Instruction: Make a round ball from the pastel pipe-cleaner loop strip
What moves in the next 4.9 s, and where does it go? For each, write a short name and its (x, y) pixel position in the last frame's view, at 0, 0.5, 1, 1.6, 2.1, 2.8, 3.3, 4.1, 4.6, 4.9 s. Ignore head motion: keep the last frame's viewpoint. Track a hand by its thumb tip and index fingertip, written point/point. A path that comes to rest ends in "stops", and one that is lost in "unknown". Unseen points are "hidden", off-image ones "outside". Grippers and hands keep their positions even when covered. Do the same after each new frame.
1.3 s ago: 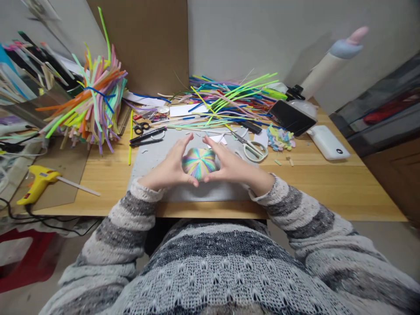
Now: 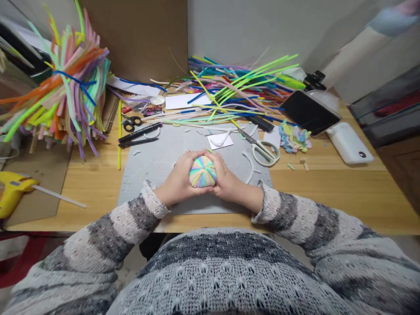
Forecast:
left hand: (213, 189)/(208, 155) (214, 199)/(188, 155) (210, 201)/(205, 139) (215, 194)/(205, 146) (216, 186)/(205, 148) (200, 196)/(184, 129) (211, 195)/(209, 142) (211, 194)/(190, 152) (205, 200)/(212, 144) (209, 195)/(212, 147)
right hand: (198, 190)/(201, 153) (215, 169)/(206, 139) (205, 198)/(198, 141) (202, 195)/(199, 153) (200, 190)/(199, 155) (215, 183)/(209, 136) (202, 193)/(196, 150) (219, 186)/(211, 134) (203, 194)/(194, 152) (203, 192)/(195, 154)

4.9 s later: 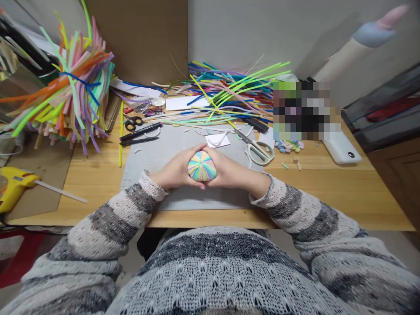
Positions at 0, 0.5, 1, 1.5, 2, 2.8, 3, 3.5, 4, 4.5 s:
pastel striped pipe-cleaner dome: (202, 167) (203, 165) (203, 167) (203, 166) (203, 170) (213, 161) (219, 149) (219, 156) (214, 150) (212, 149)
translucent plastic spool: hidden hidden hidden hidden hidden (208, 180) (211, 171) (214, 170) (171, 117) (168, 118)
left hand: (206, 191)/(209, 146) (214, 188)/(198, 145) (199, 196)/(204, 135) (207, 192)/(210, 152) (172, 152)/(171, 131) (218, 192)/(205, 156) (215, 183)/(207, 164) (215, 180)/(217, 161) (171, 126)/(159, 121) (192, 133)/(188, 137)
right hand: (201, 188)/(194, 152) (203, 183)/(195, 143) (204, 191)/(200, 145) (199, 188)/(195, 154) (207, 185)/(203, 136) (208, 177)/(205, 151) (220, 157)/(216, 141) (224, 147)/(217, 143) (221, 152)/(216, 139) (219, 151)/(216, 136)

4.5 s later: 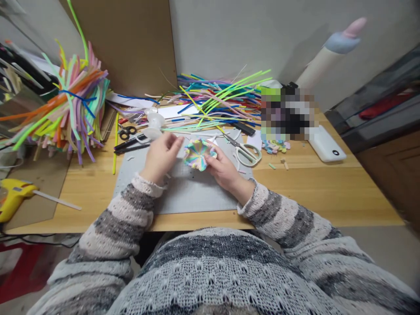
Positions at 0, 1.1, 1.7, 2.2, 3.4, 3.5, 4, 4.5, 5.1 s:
pastel striped pipe-cleaner dome: (199, 154) (199, 165) (199, 168) (201, 171) (201, 158) (200, 160) (203, 167) (200, 153) (201, 154)
left hand: (181, 139)/(178, 143) (191, 154)/(190, 159) (192, 154)/(192, 162) (192, 158)/(196, 161) (190, 150)/(200, 152) (190, 153)/(199, 153) (190, 163)/(197, 159) (184, 143)/(194, 143) (187, 146)/(197, 146)
right hand: (204, 155)/(203, 141) (198, 165)/(197, 147) (195, 168)/(193, 150) (197, 167)/(194, 156) (210, 151)/(200, 151) (211, 152)/(200, 153) (209, 153)/(200, 156) (213, 147)/(206, 148) (213, 151)/(206, 146)

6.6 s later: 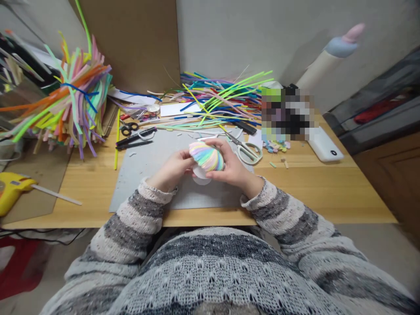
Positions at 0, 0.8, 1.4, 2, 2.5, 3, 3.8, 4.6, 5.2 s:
pastel striped pipe-cleaner dome: (207, 157) (202, 168) stops
left hand: (203, 162)/(201, 159) (189, 150)/(191, 148) (206, 173)/(205, 148) (208, 174)/(211, 149) (211, 194)/(210, 143) (209, 197)/(208, 150) (213, 188)/(206, 156) (214, 185)/(208, 156) (216, 180)/(200, 155)
right hand: (205, 177)/(204, 142) (204, 191)/(194, 148) (214, 169)/(207, 145) (215, 161)/(209, 145) (203, 188)/(197, 147) (204, 193)/(197, 154) (201, 189)/(201, 156) (200, 188)/(201, 160) (202, 187)/(197, 153)

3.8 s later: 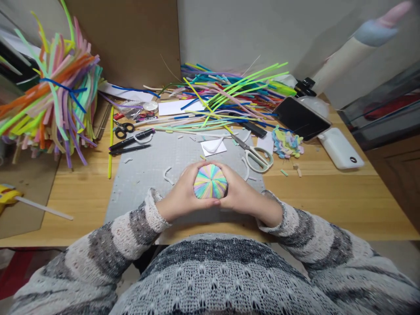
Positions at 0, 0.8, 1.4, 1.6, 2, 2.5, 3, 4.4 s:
left hand: (219, 204)/(211, 165) (221, 200)/(214, 166) (223, 194)/(204, 163) (216, 205)/(189, 157) (213, 211)/(221, 151) (214, 216)/(215, 156) (217, 203)/(215, 158) (213, 208)/(219, 160)
right hand: (206, 204)/(206, 164) (204, 200)/(206, 168) (207, 200)/(201, 160) (220, 201)/(212, 147) (204, 203)/(200, 160) (204, 206)/(202, 162) (204, 202)/(200, 173) (201, 204)/(201, 167)

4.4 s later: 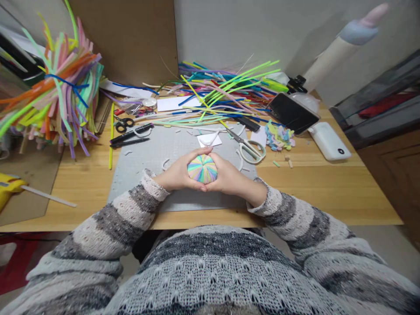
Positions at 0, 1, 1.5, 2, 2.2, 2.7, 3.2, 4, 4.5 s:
left hand: (207, 193)/(213, 150) (207, 192)/(204, 143) (214, 188)/(206, 155) (213, 186)/(203, 144) (213, 185)/(202, 143) (214, 183)/(186, 134) (216, 186)/(192, 134) (214, 185)/(195, 135) (207, 192)/(201, 146)

